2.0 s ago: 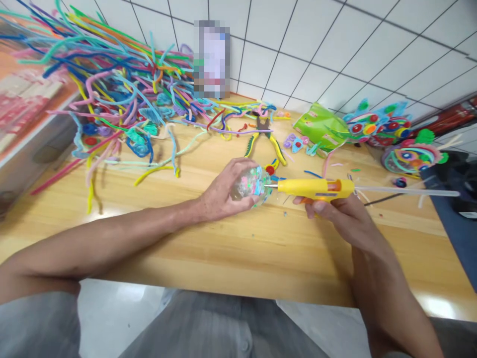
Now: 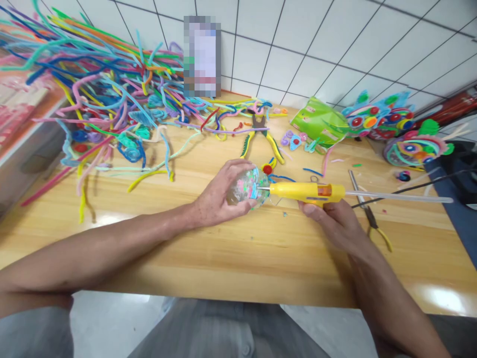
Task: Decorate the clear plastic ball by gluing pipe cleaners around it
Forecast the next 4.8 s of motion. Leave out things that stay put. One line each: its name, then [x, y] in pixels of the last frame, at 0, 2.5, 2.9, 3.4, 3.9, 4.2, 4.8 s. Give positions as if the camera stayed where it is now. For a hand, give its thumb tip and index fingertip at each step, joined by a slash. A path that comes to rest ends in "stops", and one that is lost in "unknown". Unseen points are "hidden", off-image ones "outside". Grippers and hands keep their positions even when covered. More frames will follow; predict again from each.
yellow hot glue gun: [309, 192] [424, 220] stops
small metal scissors: [314, 181] [314, 181] [306, 186] [336, 162] [278, 198] [278, 195] [277, 202]
right hand: [302, 205]/[304, 214] [373, 210]/[371, 220] [311, 185]/[304, 185] [333, 160]/[324, 159] [268, 195]/[261, 196] [271, 192]/[262, 193] [271, 195]/[261, 196]

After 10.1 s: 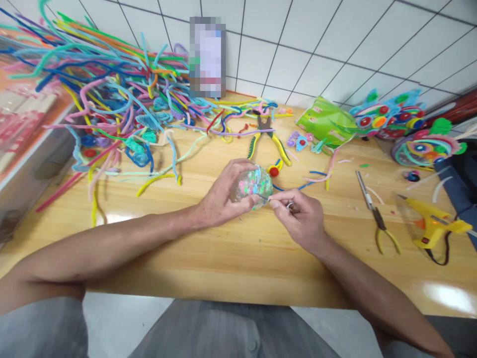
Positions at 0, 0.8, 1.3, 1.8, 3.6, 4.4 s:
clear plastic ball with colorful decorations: [252, 187] [251, 187] [251, 187] [255, 191] hidden [265, 191]
small metal scissors: [280, 203] [278, 199] [359, 177] hidden [353, 183] [353, 183]
pale green pipe cleaner: [186, 154] [186, 154] [186, 154] [186, 154] [122, 177] [147, 138]
right hand: [272, 201]/[269, 204] [275, 201]/[275, 202] [361, 182]/[361, 181] [335, 175]/[334, 174] [143, 172]/[149, 174] [179, 136]/[181, 140]

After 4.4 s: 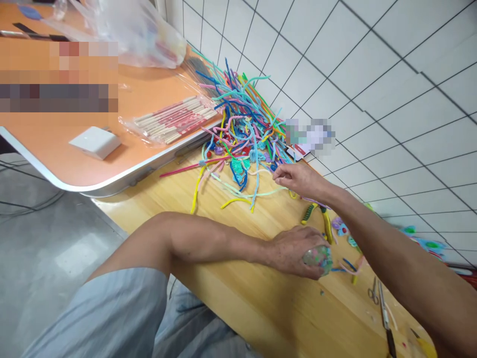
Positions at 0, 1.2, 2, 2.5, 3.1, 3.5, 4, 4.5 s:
clear plastic ball with colorful decorations: [317, 260] [312, 256] [317, 249] [313, 247] [314, 251] [315, 252] [319, 260] [312, 250]
pale green pipe cleaner: [259, 173] [314, 190] [330, 238] [331, 239] [333, 241] [329, 238] [328, 243] [329, 242]
left hand: [322, 277]/[329, 247] [318, 274]/[325, 248] [324, 250]/[320, 222] [320, 248]/[315, 222] [320, 251]/[315, 225] [319, 253]/[319, 226] [322, 263]/[322, 234] [317, 249]/[316, 226]
right hand: [275, 181]/[273, 183] [341, 193]/[335, 199] [359, 285]/[349, 282] [357, 277]/[346, 282] [344, 270]/[347, 257] [347, 273]/[336, 266] [346, 285]/[343, 289] [349, 293]/[338, 294]

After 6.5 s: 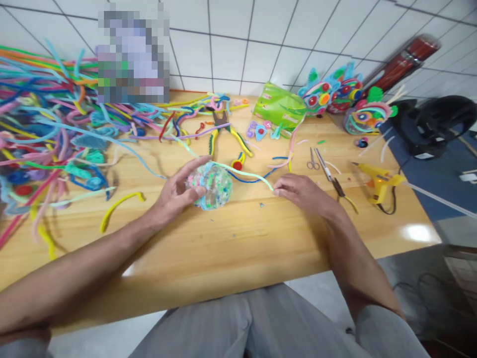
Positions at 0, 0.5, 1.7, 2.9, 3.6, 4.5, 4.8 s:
clear plastic ball with colorful decorations: [211, 186] [213, 193] [211, 194] stops
pale green pipe cleaner: [222, 166] [286, 119] [265, 107] [279, 129] [280, 134] [293, 145] [259, 114]
left hand: [205, 187]/[207, 158] [217, 203]/[219, 174] [218, 204]/[220, 174] [220, 207]/[223, 176] stops
right hand: [274, 190]/[276, 195] [271, 178]/[277, 179] [218, 188]/[219, 186] [216, 190]/[221, 189] [214, 192]/[221, 189] [221, 191]/[221, 176] [217, 190]/[220, 172]

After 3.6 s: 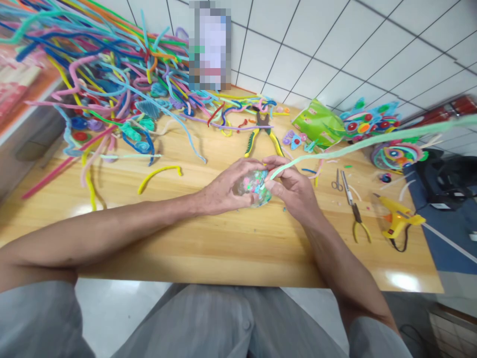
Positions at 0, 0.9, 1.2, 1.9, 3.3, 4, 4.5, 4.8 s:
small metal scissors: [337, 181] [337, 181] [337, 181] [337, 181] hidden [283, 198] stops
pale green pipe cleaner: [350, 147] [354, 159] [329, 124] [283, 132] [271, 136] [269, 137] [270, 137] [279, 133]
right hand: [263, 184]/[264, 183] [262, 184]/[265, 171] [261, 183]/[265, 168] [353, 200]/[353, 198] unknown

